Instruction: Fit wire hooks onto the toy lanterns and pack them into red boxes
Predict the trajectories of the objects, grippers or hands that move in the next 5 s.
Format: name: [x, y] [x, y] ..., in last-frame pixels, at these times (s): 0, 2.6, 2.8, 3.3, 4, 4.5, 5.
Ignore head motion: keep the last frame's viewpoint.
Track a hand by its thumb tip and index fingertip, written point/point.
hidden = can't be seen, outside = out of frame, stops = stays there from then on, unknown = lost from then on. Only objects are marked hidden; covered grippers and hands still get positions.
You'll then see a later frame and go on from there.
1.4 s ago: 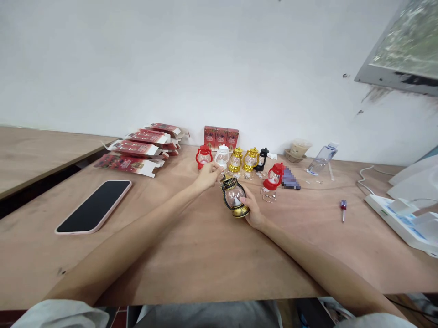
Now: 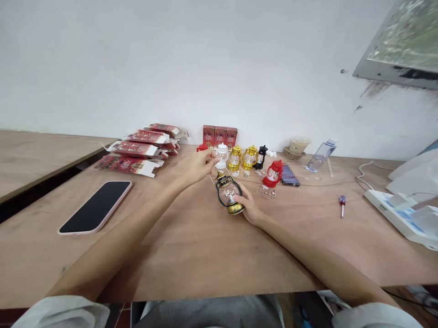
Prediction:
black and gold toy lantern: [229, 194] [228, 191] [228, 191] [230, 190] [236, 187] stops
red cardboard lantern box: [134, 149] [134, 149] [134, 149] [134, 149] [134, 149] [140, 152] [206, 196]
left hand: [220, 159]/[217, 163] [216, 192]/[215, 195] [223, 194]/[220, 203] [217, 199]/[217, 204] [153, 159]/[148, 147] [150, 160]/[153, 154] [189, 227]/[202, 239]
right hand: [231, 197]/[229, 187] [222, 205]/[227, 187] [221, 206]/[226, 190] [223, 202]/[229, 190] [234, 210]/[239, 190] [230, 217]/[226, 208] [223, 224]/[232, 188]

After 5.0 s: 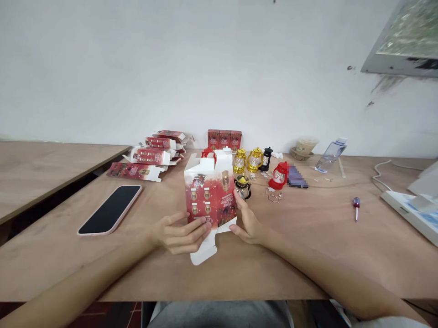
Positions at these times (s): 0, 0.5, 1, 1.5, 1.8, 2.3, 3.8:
red cardboard lantern box: [210, 199] [215, 206] [206, 206] [210, 214] [199, 202] [203, 201] [198, 204]
left hand: [196, 229]/[208, 241] [197, 234]/[209, 245] [203, 240]/[170, 232] unknown
right hand: [228, 227]/[236, 191] [225, 222]/[228, 197] [225, 219]/[219, 213] [227, 225]/[227, 209] [224, 228]/[217, 221] [225, 224]/[218, 216] [223, 226]/[215, 223]

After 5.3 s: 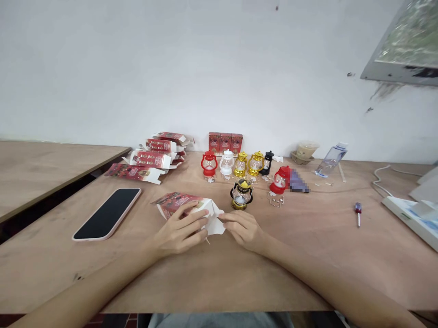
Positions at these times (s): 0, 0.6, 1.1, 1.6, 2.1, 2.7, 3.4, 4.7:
red cardboard lantern box: [192, 211] [194, 221] [199, 214] [199, 220] [201, 220] [201, 222] [203, 227] [220, 195]
left hand: [206, 231]/[205, 234] [204, 231]/[215, 214] [201, 227]/[204, 192] [206, 228]/[205, 206] [205, 230]/[205, 206] [207, 234]/[206, 211] [204, 239]/[206, 213] [201, 222]/[211, 208]
right hand: [229, 224]/[223, 231] [225, 243]/[216, 247] [223, 220]/[222, 217] [222, 220]/[225, 209] [224, 219]/[226, 210] [221, 223]/[226, 215] [226, 226]/[231, 220] [219, 238]/[221, 218]

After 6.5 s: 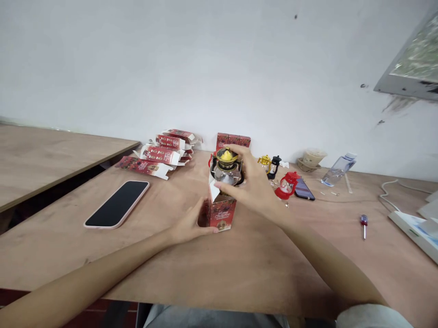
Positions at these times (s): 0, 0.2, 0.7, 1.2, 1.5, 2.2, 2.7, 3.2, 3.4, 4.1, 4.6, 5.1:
black and gold toy lantern: [227, 170] [216, 174] [227, 179] [224, 189] [229, 205] [227, 211] [227, 211] [227, 211] hidden hidden hidden hidden
red cardboard lantern box: [221, 210] [217, 211] [222, 212] [224, 220] [226, 226] [226, 228] [226, 226] [228, 227] [226, 224] [226, 225] [233, 225] [275, 128]
right hand: [218, 182]/[222, 146] [210, 189]/[214, 152] [219, 193]/[228, 163] [218, 200]/[226, 185] [226, 212]/[232, 203] [236, 206]/[227, 207] [224, 210]/[220, 160] [236, 210]/[216, 191] [233, 207]/[216, 198] [232, 210]/[216, 199] [240, 235]/[226, 206] [275, 132]/[285, 110]

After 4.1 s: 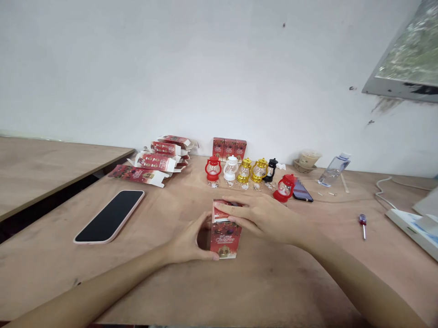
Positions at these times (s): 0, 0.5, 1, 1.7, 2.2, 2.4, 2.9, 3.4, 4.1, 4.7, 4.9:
red cardboard lantern box: [225, 234] [232, 235] [270, 131] [249, 150] stops
red toy lantern: [285, 188] [285, 188] [285, 188] [285, 188] [285, 188] [285, 188] [285, 186] [220, 235] [213, 232] [213, 223] [214, 210]
bent wire hook: [279, 207] [279, 207] [279, 207] [279, 207] [279, 207] [279, 207] [279, 207] [279, 207] [276, 204] [234, 211] [234, 211]
left hand: [221, 261]/[222, 215] [221, 273]/[230, 225] [219, 269]/[231, 231] unknown
right hand: [231, 218]/[214, 208] [240, 244]/[225, 214] [270, 135]/[279, 113] [249, 147]/[252, 143] [246, 146]/[248, 141] [261, 137]/[266, 126] [281, 184]/[288, 176] [224, 213]/[218, 214] [261, 209]/[262, 196] [234, 211]/[236, 192] [265, 200]/[260, 191]

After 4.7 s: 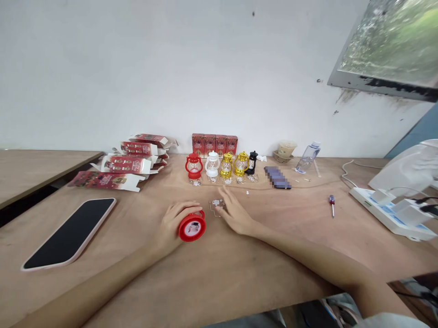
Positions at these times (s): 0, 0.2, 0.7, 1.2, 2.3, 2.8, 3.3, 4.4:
red toy lantern: [192, 224] [193, 210] [193, 211] [192, 210] [194, 212] [195, 214] [195, 213] [196, 210]
left hand: [194, 221]/[200, 210] [193, 208]/[199, 198] [193, 211]/[202, 202] [193, 210]/[200, 200] [194, 212]/[202, 203] [193, 215]/[203, 206] [192, 215]/[198, 201] [199, 212]/[196, 200]
right hand: [217, 208]/[218, 188] [247, 193]/[242, 185] [250, 195]/[245, 193] [247, 197]/[243, 194] [218, 204]/[215, 204] [221, 203]/[216, 198] [222, 207]/[218, 206] [207, 213]/[209, 213]

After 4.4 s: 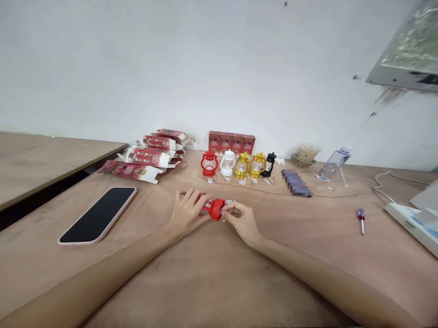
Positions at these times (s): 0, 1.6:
right hand: [221, 212]/[223, 213] outside

